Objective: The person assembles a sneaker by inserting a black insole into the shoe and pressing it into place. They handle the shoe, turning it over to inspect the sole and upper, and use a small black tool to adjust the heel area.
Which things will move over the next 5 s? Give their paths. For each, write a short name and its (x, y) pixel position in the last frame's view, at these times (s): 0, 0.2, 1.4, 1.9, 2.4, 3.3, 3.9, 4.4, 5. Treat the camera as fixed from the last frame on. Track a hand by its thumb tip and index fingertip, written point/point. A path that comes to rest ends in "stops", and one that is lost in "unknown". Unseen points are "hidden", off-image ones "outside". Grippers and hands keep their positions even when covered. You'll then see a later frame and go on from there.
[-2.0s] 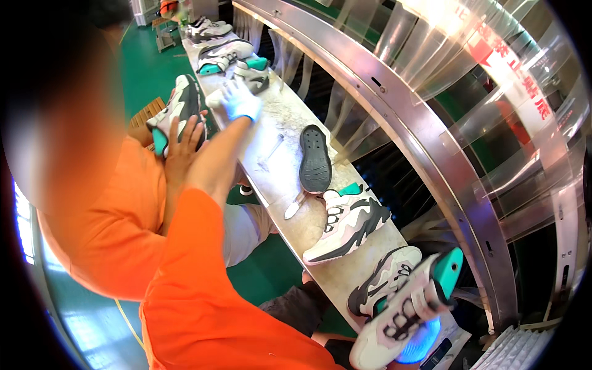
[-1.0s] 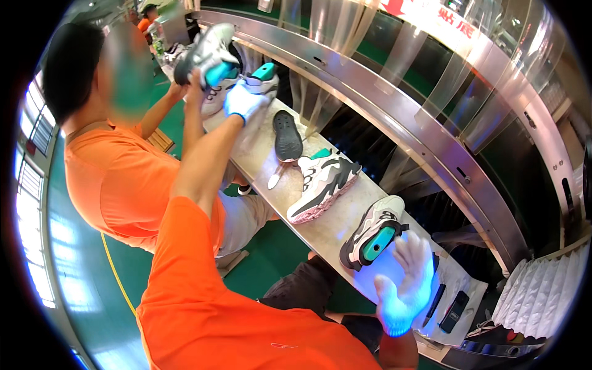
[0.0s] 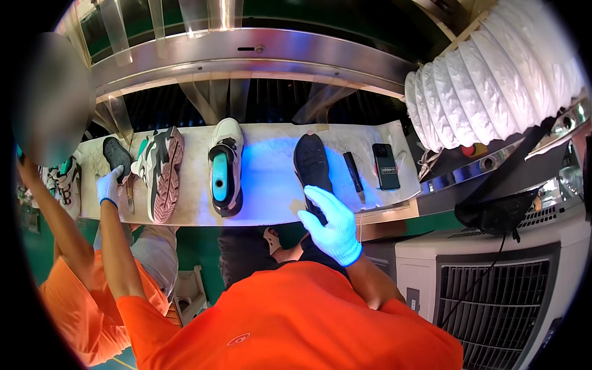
black sole with pink tread: (117, 157) (101, 162) (312, 256) (297, 241) (283, 228) (291, 220) (298, 240) (95, 190) (169, 210)
left hand: (114, 168)/(113, 173) (105, 179)/(104, 175) (267, 246)/(266, 233) (264, 235)/(265, 222) (269, 236)/(263, 224) (274, 231)/(271, 216) (273, 254)/(273, 231) (109, 194)/(107, 196) (174, 237)/(156, 216)
right hand: (301, 210)/(307, 189) (316, 205)/(323, 182) unknown

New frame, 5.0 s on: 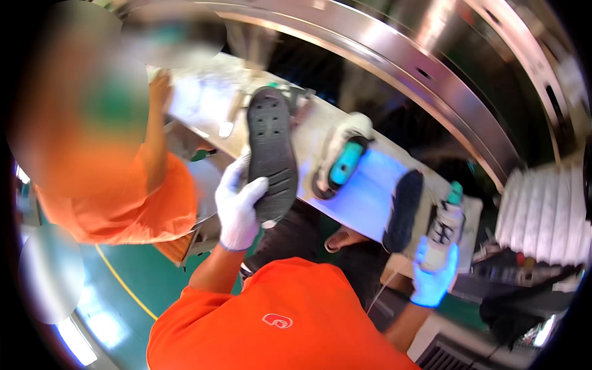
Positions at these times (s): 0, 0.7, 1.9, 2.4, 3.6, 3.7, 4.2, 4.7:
black sole with pink tread: (272, 155) (305, 220) (315, 223) (376, 257) (388, 215) (387, 215) (417, 250) (389, 264)
black sole with pink tread: (403, 211) (403, 211) (441, 215) (446, 225) stops
white sneaker upper on teal last: (444, 231) (358, 196) (358, 196) (358, 196) (343, 200) (346, 204) (385, 204) (386, 218)
left hand: (260, 182)/(251, 153) (288, 244)/(288, 213) (298, 250)/(299, 217) (352, 273)/(358, 249) (353, 229)/(345, 185) (345, 244)/(348, 205) (380, 236)/(398, 207) (393, 242)/(398, 219)
right hand: (453, 244)/(435, 235) (355, 235)/(344, 242) (402, 253)/(411, 252) (392, 245)/(405, 222) (368, 252)/(387, 240) (371, 250)/(389, 238) (410, 258)/(424, 249) (402, 258)/(408, 239)

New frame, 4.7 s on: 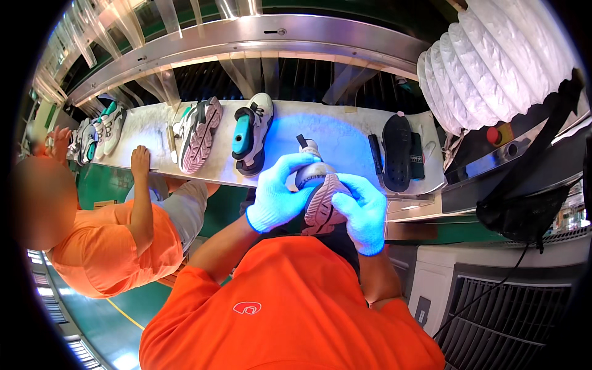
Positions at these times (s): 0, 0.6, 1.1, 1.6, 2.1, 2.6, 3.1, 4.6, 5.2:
black sole with pink tread: (325, 205) (320, 215) (311, 215) (312, 212) (315, 212) (311, 216) (315, 221) (291, 213) (299, 211)
white sneaker upper on teal last: (313, 166) (314, 176) (312, 184) (311, 181) (313, 182) (310, 185) (305, 185) (297, 183) (300, 183)
left hand: (320, 184)/(310, 159) (305, 216)/(306, 204) (310, 223)/(296, 214) (310, 219)/(298, 213) (313, 218)/(299, 214) (304, 223)/(296, 201) (295, 210)/(289, 200) (275, 214)/(286, 189) (289, 218)/(292, 190)
right hand: (334, 195)/(335, 175) (330, 208)/(333, 194) (313, 222)/(322, 209) (312, 219)/(322, 206) (316, 218)/(323, 207) (309, 217)/(340, 189) (298, 216)/(328, 183) (279, 216)/(307, 179) (286, 212)/(316, 178)

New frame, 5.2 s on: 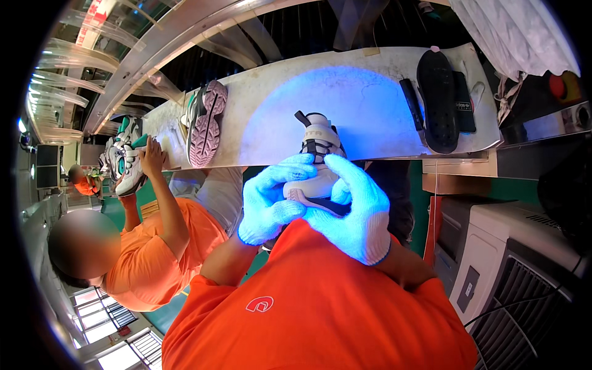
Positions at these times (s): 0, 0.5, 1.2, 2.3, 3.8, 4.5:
black sole with pink tread: (314, 202) (301, 197) (306, 194) (305, 198) (305, 194) (334, 194)
left hand: (303, 211)/(306, 173) (279, 198)/(296, 173) (301, 210)/(301, 165) (300, 201)/(296, 170) (297, 208)/(293, 171) (318, 212)/(314, 198)
right hand: (298, 205)/(329, 158) (293, 203)/(319, 167) (297, 201)/(319, 157) (290, 205)/(310, 161) (302, 202)/(321, 170) (336, 197)/(353, 170)

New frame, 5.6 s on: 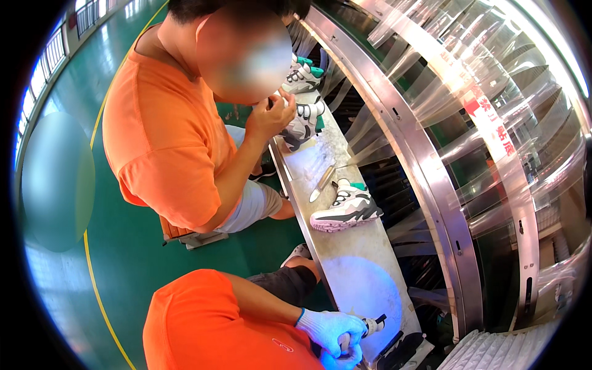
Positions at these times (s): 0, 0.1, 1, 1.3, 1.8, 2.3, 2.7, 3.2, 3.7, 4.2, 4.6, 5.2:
black sole with pink tread: hidden hidden (346, 323) (346, 326) (349, 333) (332, 326) (330, 334) (328, 332) (336, 328) (343, 329) (342, 332) (350, 321)
black sole with pink tread: (402, 351) (402, 351) (402, 351) (402, 351) (402, 351) (402, 351) (394, 348) (432, 334) (372, 272) (336, 258) (330, 269) (361, 255)
white sneaker upper on teal last: (363, 331) (362, 330) (365, 318) (367, 317) (371, 321) (354, 318) (353, 323) (351, 320) (355, 318) (360, 320) (360, 323) (367, 314)
left hand: (334, 353)/(347, 344) (336, 351)/(347, 342) (348, 323)/(356, 309) (351, 323)/(357, 307) (351, 333)/(361, 320) (396, 320)/(406, 307) (407, 337)/(401, 325) (450, 320)/(451, 316) (393, 239)/(392, 235) (364, 225)/(362, 227) (366, 236)/(360, 239) (359, 326)/(376, 297)
right hand: (340, 342)/(353, 340) (345, 342)/(356, 339) (333, 321)/(368, 317) (332, 321)/(367, 317) (337, 324)/(368, 324) (325, 325)/(356, 323) (321, 331)/(354, 326) (320, 335)/(352, 328) (328, 333)/(358, 330) (337, 334)/(367, 332) (336, 337)/(367, 335) (340, 325)/(372, 319)

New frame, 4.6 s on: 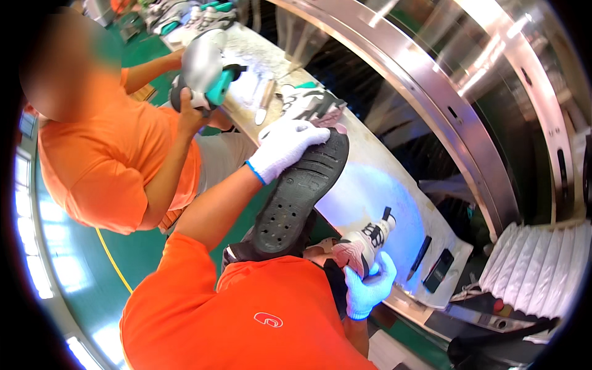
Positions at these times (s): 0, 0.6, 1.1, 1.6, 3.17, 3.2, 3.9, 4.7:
black sole with pink tread: (350, 259) (346, 246) (351, 251) (353, 252) (355, 245) (355, 244) (346, 231) (341, 231)
black sole with pink tread: (301, 190) (339, 160) (339, 160) hidden hidden hidden hidden hidden
white sneaker upper on teal last: (367, 241) (366, 231) (372, 237) (371, 235) (371, 227) (371, 227) (360, 216) (357, 214)
left hand: (326, 135)/(324, 142) (343, 254)/(364, 206) (351, 257)/(361, 227) (349, 253)/(360, 226) (351, 254)/(365, 222) (351, 253)/(364, 221) (342, 235)/(343, 190) (343, 233)/(338, 195)
right hand: (345, 267)/(382, 255) (336, 253)/(374, 235) (336, 251)/(378, 240) (338, 254)/(379, 245) (343, 248)/(364, 248) (343, 248)/(365, 247) (338, 238)/(366, 232) (333, 235)/(360, 225)

